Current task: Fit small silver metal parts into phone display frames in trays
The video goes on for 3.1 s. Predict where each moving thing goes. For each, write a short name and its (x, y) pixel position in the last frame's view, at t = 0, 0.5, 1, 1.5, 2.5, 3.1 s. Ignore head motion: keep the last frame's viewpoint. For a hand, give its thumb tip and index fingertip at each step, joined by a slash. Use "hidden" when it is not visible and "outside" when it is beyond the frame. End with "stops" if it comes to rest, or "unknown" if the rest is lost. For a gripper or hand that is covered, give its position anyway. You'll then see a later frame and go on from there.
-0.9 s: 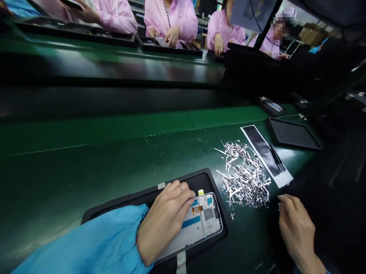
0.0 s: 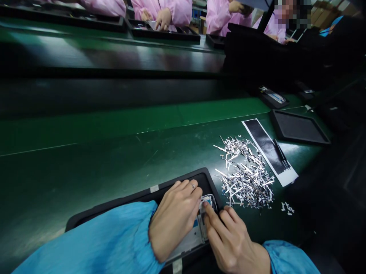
phone display frame with blue strips: (183, 234) (182, 234) (182, 235) (183, 235) (192, 225) (180, 234)
left hand: (196, 196)/(201, 203) (194, 197)/(199, 201) (188, 201)/(196, 207) (187, 202)/(196, 206) (186, 211)/(195, 204) (183, 198)/(191, 209)
right hand: (217, 233)/(203, 219) (214, 234)/(202, 219) (213, 234)/(199, 217) (210, 233)/(199, 220) (207, 225)/(199, 215) (209, 229)/(195, 211)

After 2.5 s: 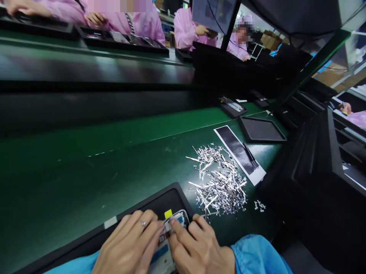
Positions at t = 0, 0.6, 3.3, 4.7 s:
phone display frame with blue strips: (160, 255) (143, 272) hidden hidden
left hand: (150, 240)/(165, 228) (147, 225)/(159, 235) unknown
right hand: (175, 249)/(168, 240) (179, 253)/(165, 236) (236, 194)/(235, 177) (194, 151)/(195, 149)

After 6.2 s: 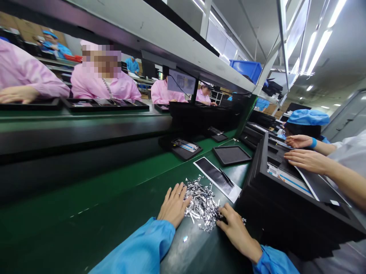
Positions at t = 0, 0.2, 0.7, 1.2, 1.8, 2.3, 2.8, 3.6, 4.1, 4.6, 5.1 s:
thin silver and black metal strip: hidden hidden hidden hidden hidden hidden (168, 232) (170, 233) (172, 236) (175, 228) (167, 234)
left hand: (189, 199)/(187, 187) (191, 204)/(190, 191) (190, 223)/(189, 200) (183, 217)/(182, 202) (167, 242)/(170, 222) (168, 245)/(171, 227) (170, 226)/(173, 226) (170, 235)/(172, 247) (173, 236)/(175, 247) (173, 238)/(179, 230) (164, 233)/(171, 239)
right hand: (220, 223)/(216, 217) (211, 209)/(208, 209) (202, 202)/(205, 202) (201, 213)/(205, 213) (201, 207)/(204, 205) (211, 203)/(211, 210) (175, 228)/(178, 236) (190, 211)/(188, 208) (175, 232)/(175, 239) (179, 223)/(181, 228) (169, 242)/(172, 253)

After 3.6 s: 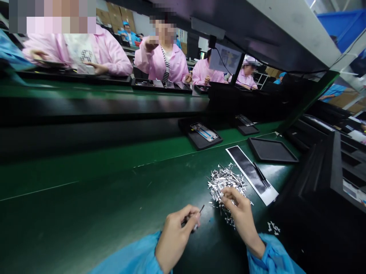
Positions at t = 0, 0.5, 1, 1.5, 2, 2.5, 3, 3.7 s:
thin silver and black metal strip: (201, 210) (204, 214) (207, 209) (199, 211) (206, 218) (205, 219) (205, 219) (204, 214)
left hand: (202, 213)/(202, 223) (205, 216)/(205, 225) (205, 218)/(210, 213) (198, 210)/(202, 217) (209, 220)/(209, 231) (209, 222)/(207, 231) (207, 221)/(208, 231) (206, 217)/(205, 223)
right hand: (221, 197)/(219, 194) (206, 212)/(206, 218) (212, 206)/(213, 211) (201, 220)/(202, 231) (207, 212)/(209, 220) stops

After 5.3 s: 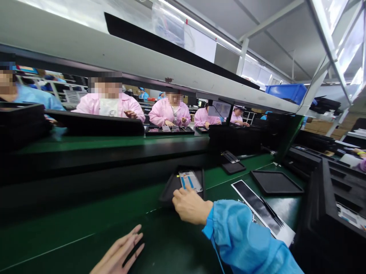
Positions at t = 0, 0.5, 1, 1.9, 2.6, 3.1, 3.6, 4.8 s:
black foam tray: (183, 186) (168, 243) outside outside outside stops
phone display frame with blue strips: (189, 181) (183, 237) outside outside outside outside (191, 273) outside
right hand: (176, 211)/(178, 206) outside outside outside outside outside outside outside

